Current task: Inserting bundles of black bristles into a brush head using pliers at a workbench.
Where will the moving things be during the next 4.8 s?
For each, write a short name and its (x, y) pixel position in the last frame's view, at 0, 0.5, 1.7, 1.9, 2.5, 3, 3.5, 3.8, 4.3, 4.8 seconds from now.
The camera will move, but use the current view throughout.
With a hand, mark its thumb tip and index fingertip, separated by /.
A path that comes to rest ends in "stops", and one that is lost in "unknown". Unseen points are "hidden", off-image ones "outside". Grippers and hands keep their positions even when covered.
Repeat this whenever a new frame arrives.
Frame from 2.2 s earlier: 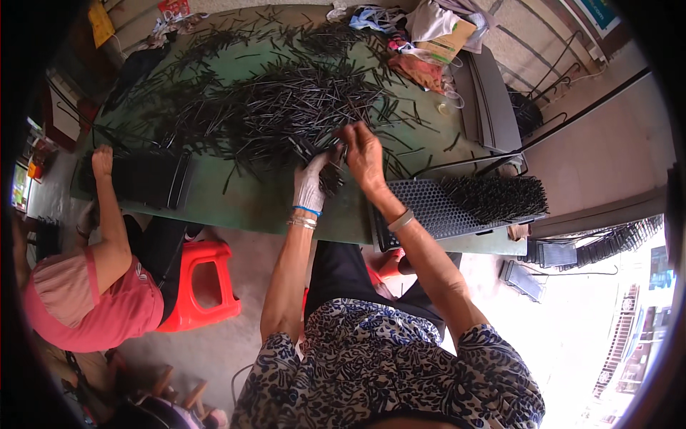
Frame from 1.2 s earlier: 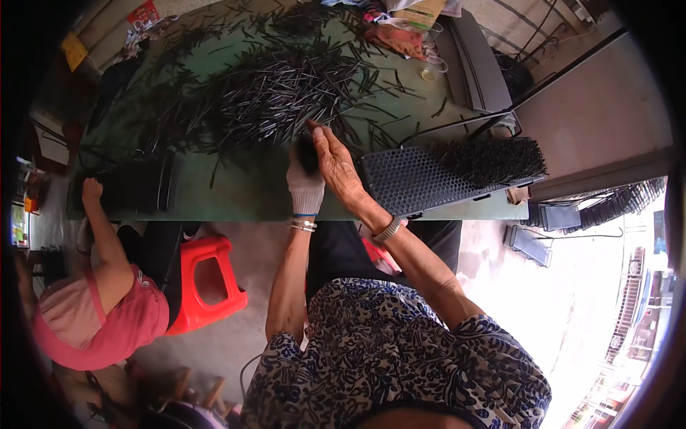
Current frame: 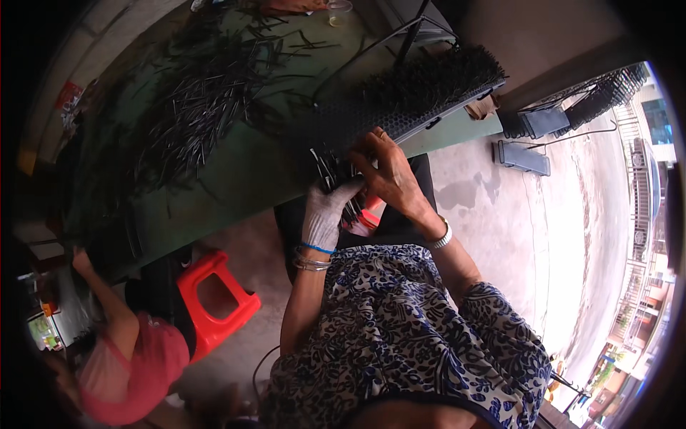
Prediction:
bundle of black bristles: (337, 180) (348, 184) (340, 182) (341, 184) (341, 177) (351, 179) stops
left hand: (358, 179)/(358, 175) (359, 172)/(367, 169) (343, 163)/(354, 164) (344, 166)/(354, 167) (352, 165)/(361, 169) (355, 158)/(363, 159) (367, 163)/(371, 166) (371, 167)/(372, 169) (364, 163)/(369, 158) (366, 167)/(370, 164)
right hand: (353, 158)/(355, 152) (364, 144)/(369, 143) (404, 84)/(403, 82) (387, 86)/(388, 84) (372, 116)/(376, 110) (410, 93)/(410, 91) (384, 107)/(386, 98) (390, 130)/(388, 126) (405, 90)/(408, 87) (391, 105)/(389, 94)

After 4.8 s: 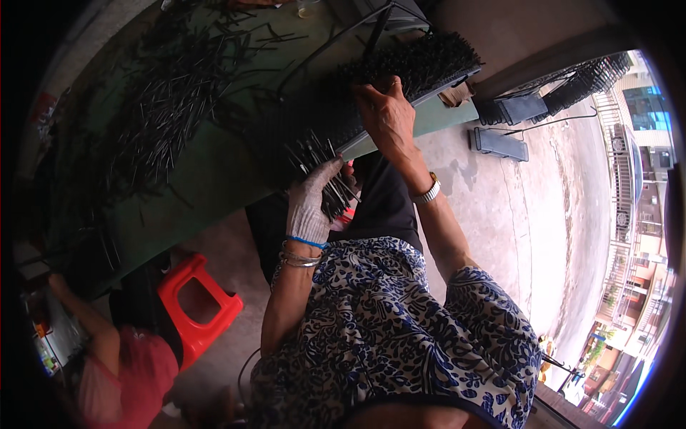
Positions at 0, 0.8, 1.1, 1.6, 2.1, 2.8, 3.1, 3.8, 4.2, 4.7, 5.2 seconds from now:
bundle of black bristles: (325, 174) (326, 171) (328, 172) (330, 173) (335, 175) (335, 175) (337, 174) (334, 176) (344, 175) stops
left hand: (336, 161)/(340, 157) (333, 155)/(342, 155) (339, 159)/(344, 157) (344, 160)/(348, 162) (344, 161)/(353, 162) (348, 158)/(353, 159) (353, 160)/(358, 163) (349, 160)/(353, 159) (352, 155)/(357, 154) (352, 156)/(355, 159) (357, 162)/(361, 165)
right hand: (361, 95)/(359, 84) (388, 89)/(393, 86) (382, 81)/(386, 79) (369, 92)/(368, 85) (358, 140)/(353, 134) (373, 94)/(376, 90) (371, 100)/(371, 94) (380, 135)/(376, 135) (409, 88)/(411, 88) (396, 90)/(397, 88) (390, 91)/(391, 86)

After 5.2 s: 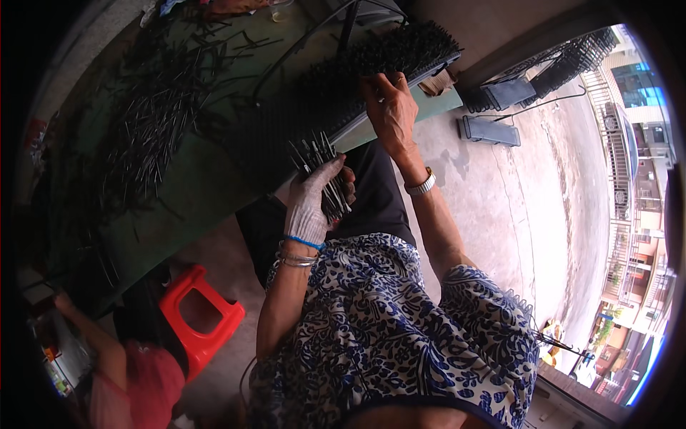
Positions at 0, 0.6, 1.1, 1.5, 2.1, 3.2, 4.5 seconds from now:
bundle of black bristles: (324, 174) (329, 175) (326, 169) (333, 172) (338, 173) (346, 174) (345, 178)
left hand: (337, 159)/(342, 162) (346, 166)/(348, 168) (342, 155)/(344, 160) (348, 157)/(353, 155) (358, 166)/(360, 166) (363, 171)/(363, 171) (364, 174)/(368, 174)
right hand: (366, 85)/(367, 80) (347, 138)/(350, 134) (370, 123)/(367, 116) (388, 84)/(390, 80) (362, 95)/(364, 92) (367, 130)/(363, 124) (372, 95)/(374, 85)

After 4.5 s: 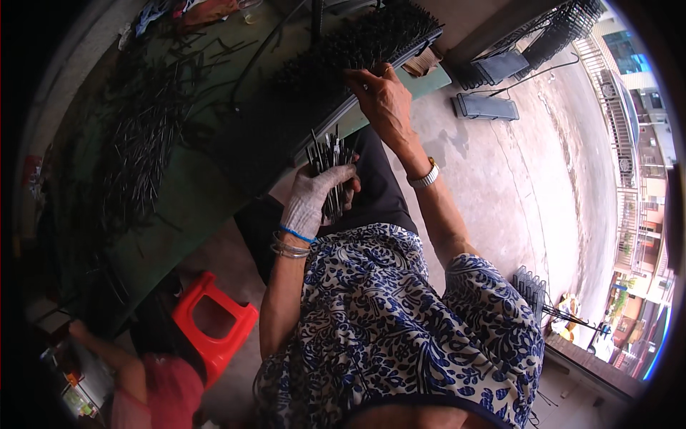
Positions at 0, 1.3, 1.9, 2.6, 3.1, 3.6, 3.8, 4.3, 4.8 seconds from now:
bundle of black bristles: (331, 172) (311, 180) (316, 181) (312, 184) (313, 180) (310, 177) (309, 175) (306, 174) (303, 171)
left hand: (350, 166)/(355, 165) (316, 160)/(325, 157) (316, 162)/(328, 160) (316, 167)/(323, 162) (317, 162)/(323, 158) (322, 162)/(327, 160) (317, 158)/(322, 154) (310, 157)/(318, 152) (311, 156)/(318, 153)
right hand: (350, 83)/(352, 72) (335, 83)/(333, 79) (349, 94)/(356, 93) (348, 82)/(358, 78) (349, 91)/(358, 88) (339, 123)/(338, 116) (357, 85)/(360, 83) (351, 80)/(352, 78) (330, 129)/(330, 118)

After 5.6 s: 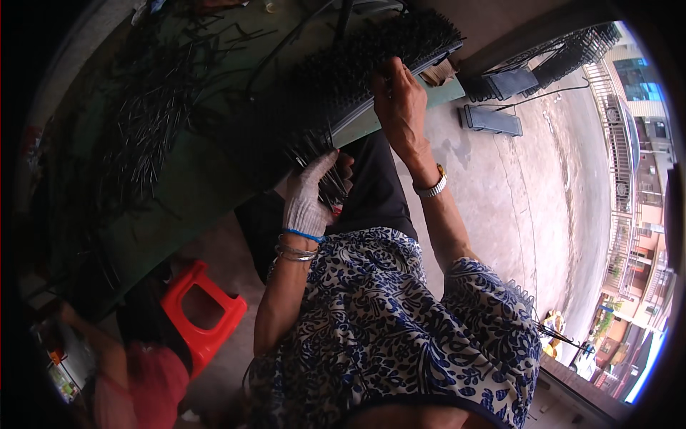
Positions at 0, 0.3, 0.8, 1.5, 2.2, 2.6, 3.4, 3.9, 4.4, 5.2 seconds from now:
bundle of black bristles: (322, 169) (321, 171) (326, 174) (321, 173) (317, 179) (310, 180) (303, 175) (303, 175) (299, 171) (293, 177)
left hand: (332, 152)/(336, 152) (331, 156)/(338, 155) (341, 159)/(344, 157) (334, 156)/(338, 158) (330, 163)/(335, 165) (323, 162)/(329, 163) (315, 157)/(318, 159) (312, 158)/(318, 151) (311, 158)/(320, 155) (300, 152)/(308, 152)
right hand: (378, 75)/(383, 74) (362, 88)/(360, 80) (359, 133)/(351, 128) (384, 84)/(387, 83) (347, 118)/(352, 112) (326, 144)/(325, 142) (308, 66)/(312, 63) (300, 72)/(302, 61) (299, 118)/(300, 109) (305, 137)/(302, 135)

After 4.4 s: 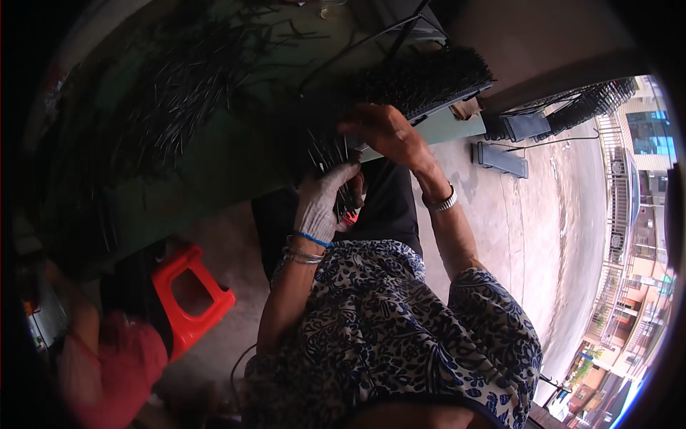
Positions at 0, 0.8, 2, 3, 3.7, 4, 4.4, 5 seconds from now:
bundle of black bristles: (337, 172) (328, 176) (336, 186) (336, 181) (341, 190) (340, 185) stops
right hand: (348, 122)/(348, 115) (350, 141)/(345, 138) (370, 78)/(374, 72) (352, 127)/(346, 120) (374, 89)/(374, 85) (368, 93)/(373, 87) (371, 94)/(372, 85) (384, 108)/(384, 108)

